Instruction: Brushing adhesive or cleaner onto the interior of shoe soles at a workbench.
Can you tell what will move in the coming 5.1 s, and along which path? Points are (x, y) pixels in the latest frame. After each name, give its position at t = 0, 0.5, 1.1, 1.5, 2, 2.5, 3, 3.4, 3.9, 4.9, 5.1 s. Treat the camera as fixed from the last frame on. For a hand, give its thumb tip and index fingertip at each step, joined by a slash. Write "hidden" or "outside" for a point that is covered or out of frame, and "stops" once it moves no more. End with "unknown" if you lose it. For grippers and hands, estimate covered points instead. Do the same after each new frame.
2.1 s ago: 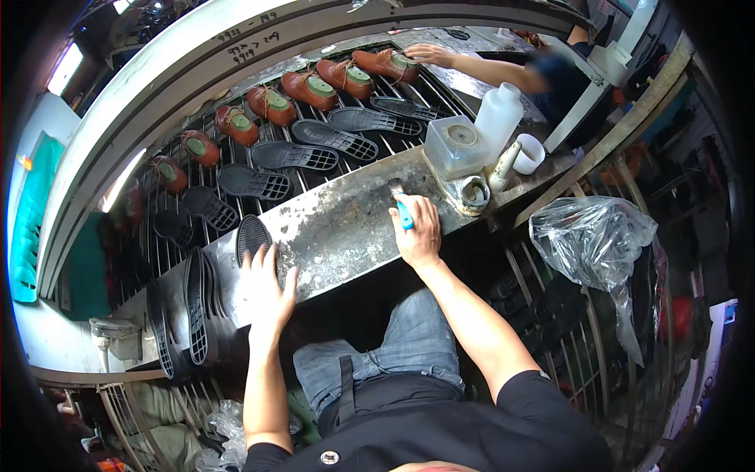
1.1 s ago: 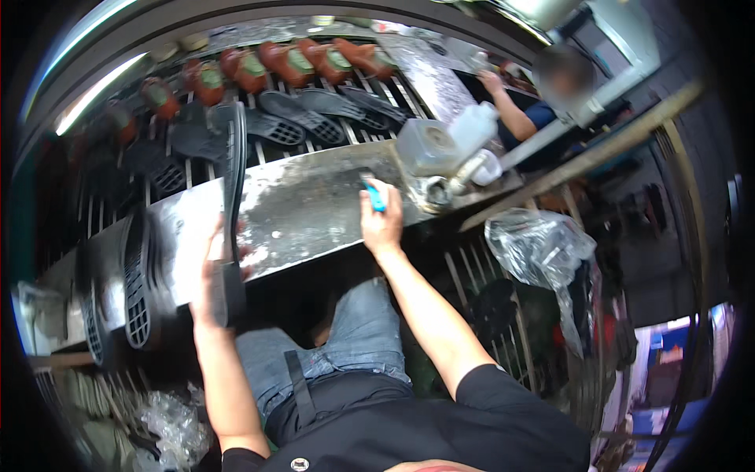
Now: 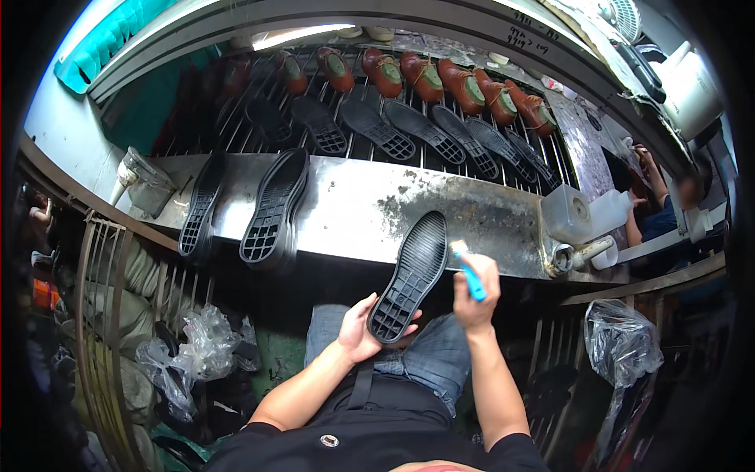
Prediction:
blue-handled brush: (470, 274) (425, 301) (432, 309) (426, 302) (416, 318) (477, 238) (410, 332) (482, 217) (420, 320) (439, 292) (478, 236)
right hand: (458, 271)/(465, 256) (419, 301)/(418, 302) (415, 311)/(430, 296) (419, 304)/(416, 305) (406, 319)/(414, 307) (466, 237)/(471, 234) (400, 339)/(403, 329) (477, 214)/(476, 217) (407, 326)/(412, 316) (431, 290)/(430, 290) (475, 229)/(473, 230)

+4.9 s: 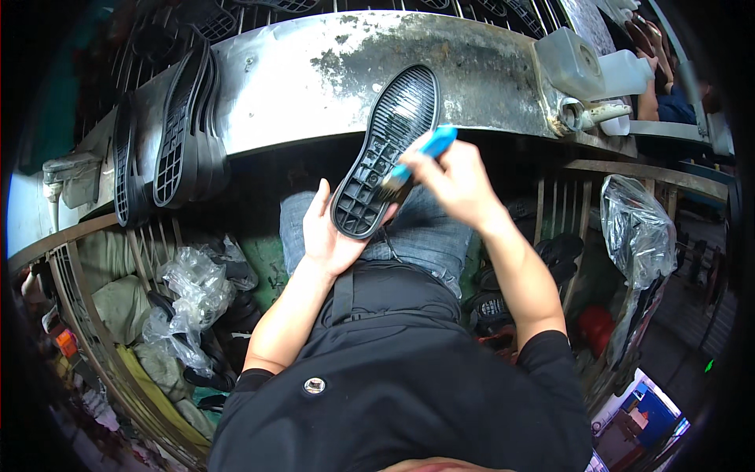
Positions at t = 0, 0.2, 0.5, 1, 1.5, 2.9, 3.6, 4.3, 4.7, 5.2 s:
blue-handled brush: (416, 160) (459, 82) (421, 91) (425, 128) (492, 104) (432, 107) (437, 118) (411, 182) (425, 187) (406, 205)
black rubber shoe sole: (387, 151) (387, 150) (380, 152) (384, 151) (386, 154) (396, 144) (399, 141) (400, 144) (404, 146) (407, 141)
left hand: (323, 180)/(371, 170) (326, 177)/(375, 169) (324, 175)/(372, 167) (320, 178)/(372, 168) (325, 181)/(373, 170) (345, 171)/(389, 158) (343, 170)/(386, 159) (343, 174)/(383, 164) (346, 175)/(389, 165) (350, 170)/(396, 161)
right hand: (405, 160)/(404, 160) (454, 74)/(452, 75) (403, 88)/(409, 77) (419, 124)/(414, 128) (525, 106)/(495, 95) (433, 130)/(435, 96) (450, 149)/(446, 115) (411, 209)/(421, 167) (421, 215)/(432, 176) (408, 229)/(412, 194)

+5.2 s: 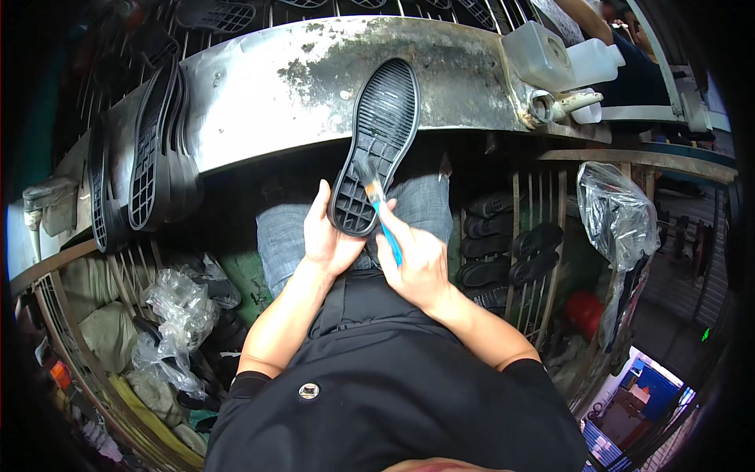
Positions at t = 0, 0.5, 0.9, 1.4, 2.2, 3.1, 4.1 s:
blue-handled brush: (380, 210) (398, 124) (383, 191) (407, 182) (486, 165) (558, 149) (462, 123)
black rubber shoe sole: (376, 146) (374, 142) (375, 142) (373, 143) (316, 97) (306, 101) (306, 101)
black rubber shoe sole: (151, 145) (151, 145) (151, 145) (151, 145) (151, 145) (352, 143) (391, 157)
left hand: (321, 180)/(367, 167) (321, 175)/(367, 162) (324, 174)/(367, 161) (316, 177)/(363, 166) (280, 143)/(284, 114) (335, 228)/(301, 174) (338, 181)/(365, 160)
right hand: (384, 234)/(385, 198) (410, 153)/(411, 118) (394, 222)/(395, 183) (397, 189)/(397, 171) (477, 164)/(476, 150) (552, 145)/(552, 136) (448, 119)/(450, 112)

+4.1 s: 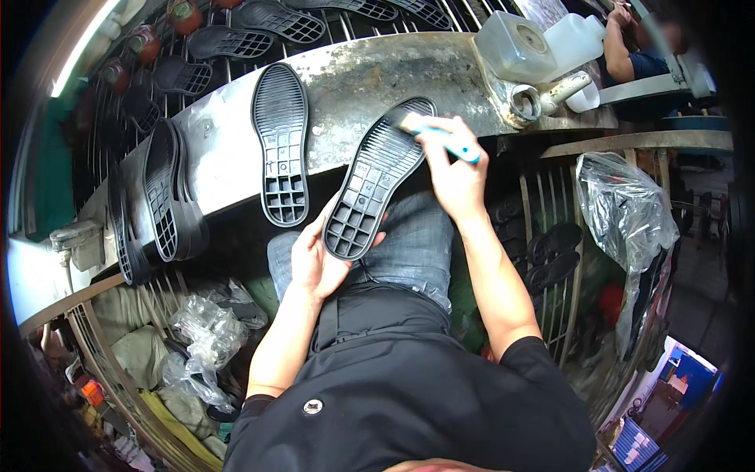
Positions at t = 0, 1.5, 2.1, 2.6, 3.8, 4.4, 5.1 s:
blue-handled brush: (436, 136) (389, 251) (450, 147) (492, 114) (405, 221) (471, 140) (447, 106)
black rubber shoe sole: (377, 179) (399, 168) (389, 174) (397, 180) (388, 181) (393, 188) (364, 91)
left hand: (324, 211)/(351, 186) (329, 198)/(360, 177) (319, 207)/(347, 177) (322, 206)/(357, 182) (319, 208)/(350, 182) (321, 215)/(346, 184) (328, 114)/(338, 88)
right hand: (421, 135)/(422, 127) (368, 250)/(373, 236) (440, 139)/(447, 145) (478, 105)/(483, 107) (387, 226)/(396, 225) (462, 133)/(467, 135) (430, 111)/(442, 97)

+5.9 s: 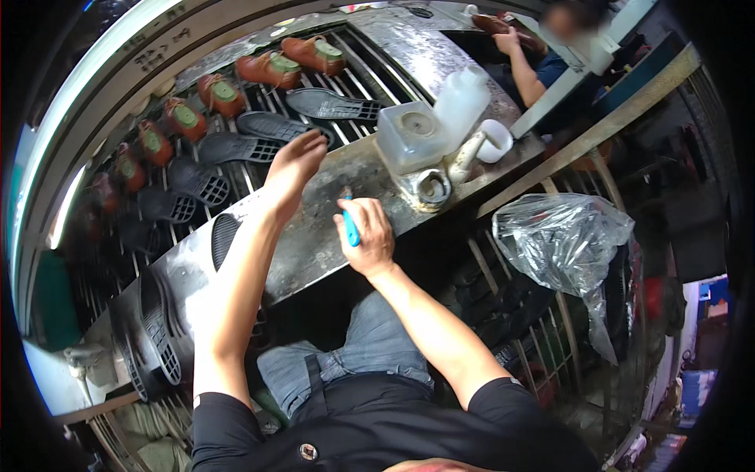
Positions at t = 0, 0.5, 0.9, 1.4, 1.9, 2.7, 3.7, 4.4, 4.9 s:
blue-handled brush: (350, 221) (359, 210) (356, 206) (375, 216) (462, 205) (375, 234) (344, 313) (393, 237) (408, 221)
black rubber shoe sole: (159, 327) (159, 315) (158, 321) (277, 306) (326, 293) (326, 301) (332, 288) stops
left hand: (323, 148)/(318, 132) (186, 329)/(160, 314) (163, 331)/(151, 307) (255, 333)/(286, 297) (295, 314)/(337, 297) (293, 330)/(323, 312) (284, 320)/(313, 301) stops
right hand: (337, 218)/(343, 202) (347, 207)/(348, 194) (347, 206)/(348, 193) (363, 217)/(365, 205) (457, 205)/(458, 198) (367, 236)/(368, 229) (331, 322)/(334, 304) (383, 233)/(390, 234) (405, 214)/(404, 213)

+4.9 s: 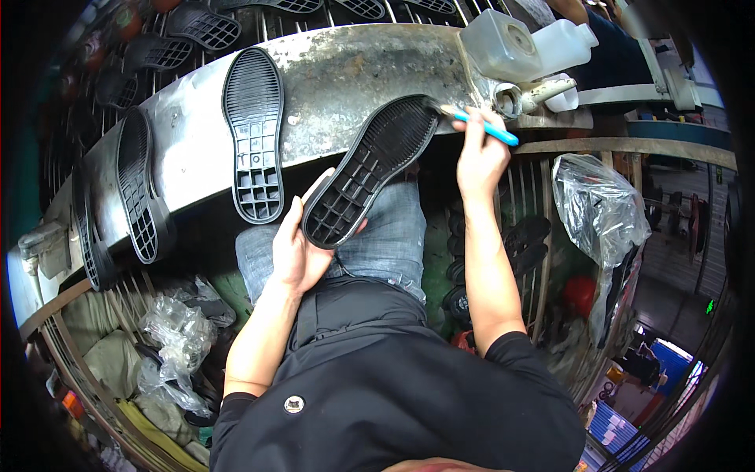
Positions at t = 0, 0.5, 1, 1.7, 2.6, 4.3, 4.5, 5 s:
blue-handled brush: (472, 122) (395, 167) (386, 222) (444, 105) (411, 110) (397, 85) (406, 92) (399, 82)
black rubber shoe sole: (370, 170) (366, 170) (370, 178) (368, 172) (341, 174) outside outside outside
left hand: (294, 192)/(331, 171) (291, 195)/(337, 178) (296, 200)/(329, 176) (284, 199)/(316, 174) (273, 199)/(294, 175) outside outside (372, 7)/outside
right hand: (474, 113)/(469, 112) (390, 165)/(387, 153) (374, 224)/(384, 223) (429, 99)/(447, 106) (387, 120)/(405, 138) (381, 91)/(400, 71) (391, 93)/(408, 76) (383, 84)/(401, 67)

